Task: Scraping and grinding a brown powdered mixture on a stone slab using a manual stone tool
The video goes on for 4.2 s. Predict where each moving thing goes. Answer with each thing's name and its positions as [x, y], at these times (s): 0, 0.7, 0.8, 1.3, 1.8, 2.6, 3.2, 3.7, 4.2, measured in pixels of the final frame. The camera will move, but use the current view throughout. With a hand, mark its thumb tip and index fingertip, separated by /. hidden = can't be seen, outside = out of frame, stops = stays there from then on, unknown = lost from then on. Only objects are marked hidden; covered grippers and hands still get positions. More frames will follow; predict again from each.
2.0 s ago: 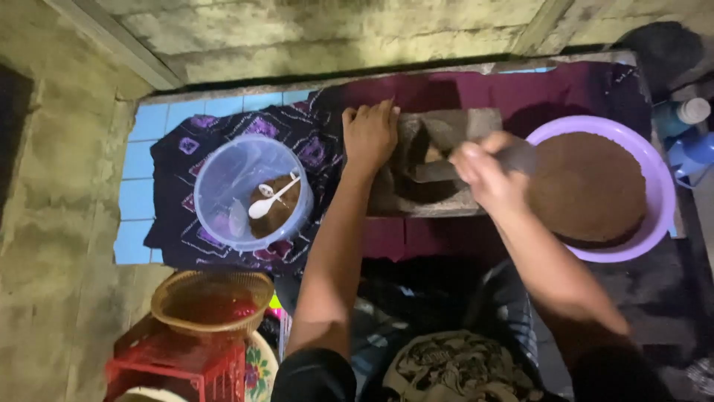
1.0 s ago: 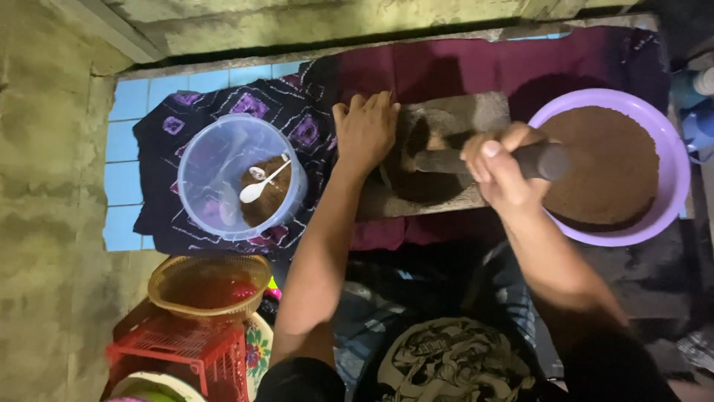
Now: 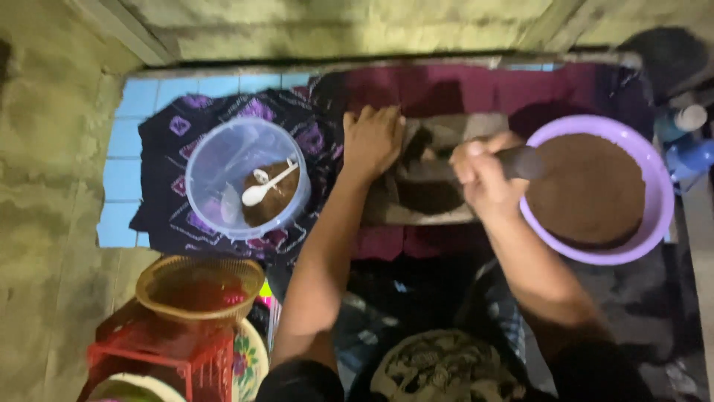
dark stone pestle: [475, 166] [490, 181] [486, 189] [468, 189] [508, 189] [485, 167] [505, 169] [481, 160] [498, 148]
right hand: [473, 145]/[485, 154] [484, 160]/[499, 173] [477, 176]/[494, 193] [441, 177]/[455, 200] [503, 177]/[518, 200] [477, 147]/[487, 162] [492, 157]/[509, 161] [461, 139]/[468, 157] [489, 131]/[499, 151]

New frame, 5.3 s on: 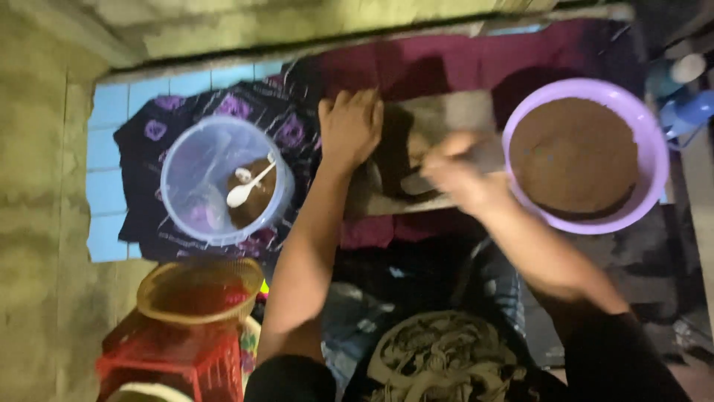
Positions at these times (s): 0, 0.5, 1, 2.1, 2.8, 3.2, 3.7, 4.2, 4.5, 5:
dark stone pestle: [455, 170] [453, 157] [463, 160] [452, 161] [472, 166] [479, 171] [509, 177] [486, 182] [485, 149] [466, 166]
small metal spoon: hidden hidden hidden [380, 139] [380, 157] stops
left hand: [380, 103]/[377, 103] [381, 103]/[376, 107] [382, 103]/[378, 99] [368, 87]/[378, 77] [384, 98]/[383, 100] [385, 98]/[384, 102] [384, 99]/[383, 106] stops
right hand: [459, 154]/[475, 174] [433, 147]/[448, 166] [430, 151]/[452, 169] [423, 147]/[445, 166] [459, 152]/[472, 168] [497, 167]/[503, 169] [517, 179]/[526, 181] [493, 179]/[503, 192] [486, 139]/[494, 156] [474, 158]/[486, 171]

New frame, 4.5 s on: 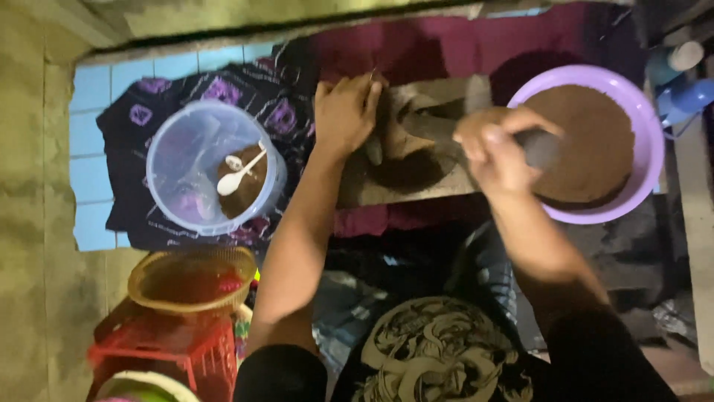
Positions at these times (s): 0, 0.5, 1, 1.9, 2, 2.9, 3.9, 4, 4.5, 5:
dark stone pestle: [482, 136] [463, 154] [477, 151] [479, 162] [505, 157] [467, 133] [507, 153] [514, 161] [468, 163] [462, 166]
small metal spoon: [373, 143] [372, 145] [372, 144] [371, 146] [369, 136] [370, 146] [404, 129] hidden hidden hidden
left hand: [377, 81]/[379, 89] [377, 82]/[374, 92] [375, 82]/[377, 87] [377, 81]/[376, 86] [376, 77]/[376, 87] [377, 84]/[379, 85] [389, 117]/[388, 104] [389, 117]/[392, 98] [381, 94]/[375, 98] [390, 103]/[385, 102]
right hand: [484, 126]/[491, 144] [471, 145]/[483, 159] [468, 153]/[478, 160] [494, 158]/[505, 157] [512, 162]/[521, 163] [449, 119]/[463, 138] [515, 143]/[527, 166] [522, 152]/[533, 170] [485, 159]/[499, 163] [448, 152]/[466, 175]

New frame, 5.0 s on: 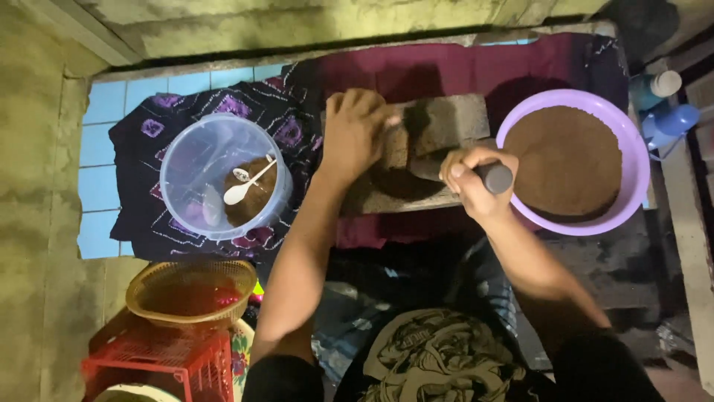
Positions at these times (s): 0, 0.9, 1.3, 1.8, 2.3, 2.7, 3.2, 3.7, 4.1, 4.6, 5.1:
dark stone pestle: [462, 173] [465, 170] [432, 170] [475, 155] [469, 164] [466, 158] [473, 163] [473, 152] [481, 154] [482, 154] [486, 159]
left hand: [394, 117]/[389, 116] [381, 123]/[380, 123] [380, 124]/[378, 122] [380, 127]/[377, 127] [383, 127]/[379, 125] [384, 127]/[380, 126] [385, 123]/[380, 121] [386, 121]/[381, 120] [393, 119]/[391, 117] [389, 137]/[384, 147] [392, 118]/[382, 139]
right hand: [449, 160]/[465, 182] [470, 164]/[482, 177] [450, 164]/[459, 169] [463, 144]/[475, 150] [466, 146]/[474, 154] [462, 154]/[473, 154] [458, 143]/[472, 162] [457, 144]/[472, 167] [498, 145]/[503, 158] [500, 144]/[502, 157] [493, 148]/[497, 164]

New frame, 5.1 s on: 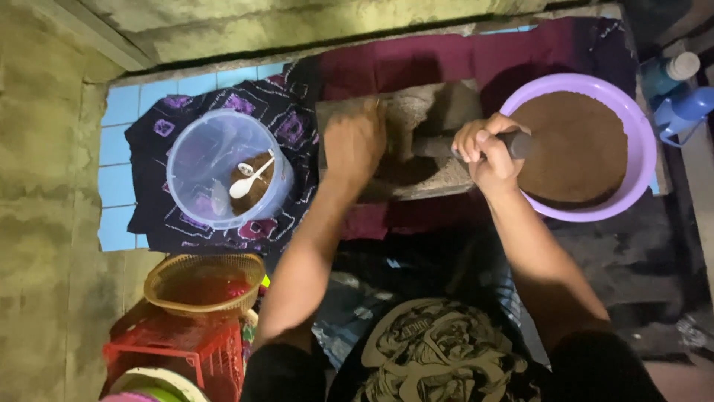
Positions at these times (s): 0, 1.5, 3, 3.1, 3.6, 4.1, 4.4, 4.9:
dark stone pestle: [472, 146] [467, 150] [468, 138] [464, 140] [462, 139] [440, 149] [450, 157] [449, 147]
left hand: [381, 110]/[374, 131] [385, 143]/[388, 144] [399, 158]/[399, 160] [385, 149]/[383, 150] [379, 118]/[367, 131] [378, 100]/[370, 101] [377, 102]/[369, 97] [376, 101]/[369, 96]
right hand: [477, 136]/[482, 151] [466, 142]/[476, 158] [464, 128]/[473, 146] [462, 128]/[470, 146] [457, 125]/[465, 144] [431, 139]/[438, 151] [442, 143]/[455, 166] [439, 137]/[452, 158]

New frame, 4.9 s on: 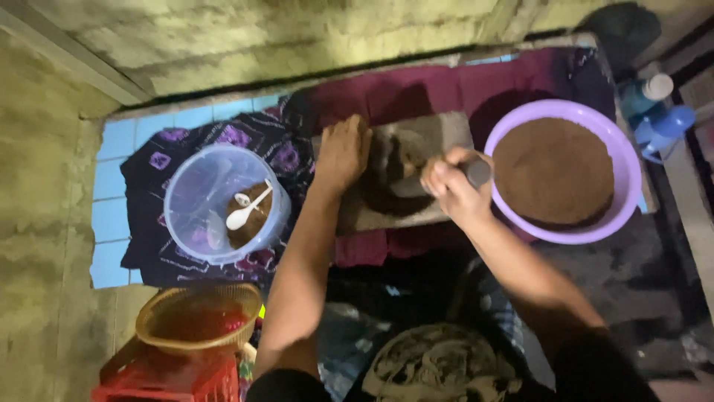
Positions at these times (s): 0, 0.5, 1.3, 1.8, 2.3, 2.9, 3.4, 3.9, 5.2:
dark stone pestle: [444, 179] [452, 185] [456, 174] [439, 175] [420, 195] [436, 177] [446, 169] [470, 179] [449, 193]
right hand: [433, 169]/[447, 189] [442, 179]/[455, 193] [453, 159]/[466, 177] [427, 167]/[441, 187] [402, 193]/[419, 208] [425, 163]/[439, 178] [444, 154]/[455, 169] [461, 171]/[471, 187] [446, 180]/[456, 194]

